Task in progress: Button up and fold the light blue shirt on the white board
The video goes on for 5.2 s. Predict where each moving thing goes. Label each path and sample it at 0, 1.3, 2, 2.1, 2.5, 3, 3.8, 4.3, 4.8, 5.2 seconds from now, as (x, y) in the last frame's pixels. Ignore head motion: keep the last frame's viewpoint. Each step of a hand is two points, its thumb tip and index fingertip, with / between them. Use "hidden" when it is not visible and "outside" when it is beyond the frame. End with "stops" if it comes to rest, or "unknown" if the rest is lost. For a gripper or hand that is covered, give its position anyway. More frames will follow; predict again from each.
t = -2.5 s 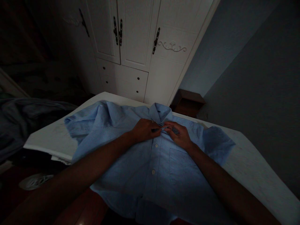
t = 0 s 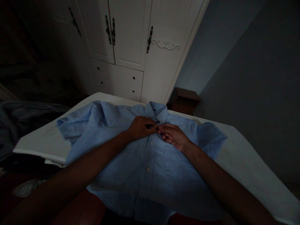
left hand: (158, 127)/(157, 128) (157, 122)/(151, 128) (149, 119)/(152, 117) (147, 119)/(148, 113) (143, 118)/(138, 110) (142, 118)/(137, 110) (144, 117)/(152, 106) (151, 112)/(153, 113) (149, 113)/(153, 114) (150, 118)/(153, 117)
right hand: (159, 128)/(159, 129) (159, 129)/(159, 129) (165, 123)/(165, 120) (168, 122)/(172, 114) (173, 125)/(177, 119) (174, 125)/(178, 119) (172, 124)/(171, 116) (164, 118)/(154, 113) (156, 119)/(152, 114) (156, 117)/(155, 118)

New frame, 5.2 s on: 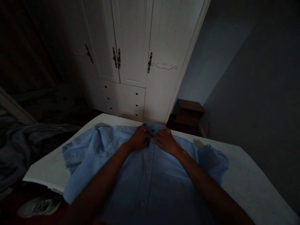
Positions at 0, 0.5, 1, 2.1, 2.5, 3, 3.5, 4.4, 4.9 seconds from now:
left hand: (148, 140)/(152, 138) (150, 139)/(153, 137) (151, 136)/(153, 138) (151, 139)/(153, 142) (153, 138)/(154, 139) (154, 137)/(155, 139) (154, 137)/(155, 139) (153, 139)/(156, 138) (151, 139)/(155, 137)

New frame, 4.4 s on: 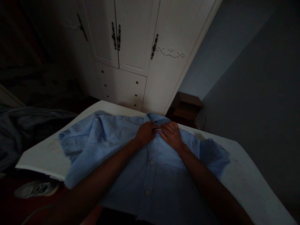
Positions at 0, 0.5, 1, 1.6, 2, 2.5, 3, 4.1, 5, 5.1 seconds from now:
left hand: (157, 130)/(160, 130) (154, 130)/(158, 129) (154, 130)/(160, 129) (156, 128)/(161, 127) (156, 129)/(160, 129) (158, 129)/(161, 127) (158, 128)/(160, 127) (161, 129)/(161, 125) (158, 126)/(157, 122) (158, 126)/(157, 122)
right hand: (158, 131)/(158, 130) (158, 131)/(157, 129) (159, 130)/(158, 129) (162, 130)/(159, 128) (159, 130)/(158, 129) (162, 128)/(160, 128) (161, 129)/(160, 123) (164, 128)/(161, 127) (163, 127)/(161, 127) (160, 132)/(158, 134)

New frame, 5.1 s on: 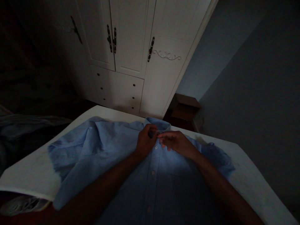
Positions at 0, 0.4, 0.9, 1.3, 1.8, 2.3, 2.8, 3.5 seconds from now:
left hand: (158, 132)/(156, 128) (158, 132)/(155, 128) (157, 132)/(155, 128) (157, 133)/(156, 130) (159, 134)/(158, 129) (157, 132)/(153, 131) (153, 135)/(157, 132) (153, 136)/(156, 135)
right hand: (160, 139)/(158, 141) (161, 138)/(161, 140) (160, 136)/(159, 137) (160, 136)/(160, 137) (159, 138)/(159, 139) (159, 139)/(158, 139) (157, 138)/(156, 131) (161, 135)/(158, 136)

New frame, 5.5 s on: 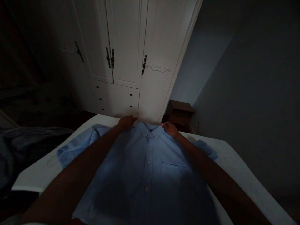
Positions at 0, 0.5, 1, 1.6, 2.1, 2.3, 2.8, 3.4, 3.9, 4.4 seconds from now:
right hand: (162, 124)/(163, 127) (181, 140)/(180, 139) (176, 134)/(175, 133) (154, 131)/(153, 133) (156, 128)/(154, 129) (156, 128)/(154, 129) (157, 126)/(160, 125) (180, 136)/(182, 137) (212, 152)/(202, 144) (226, 155)/(228, 159)

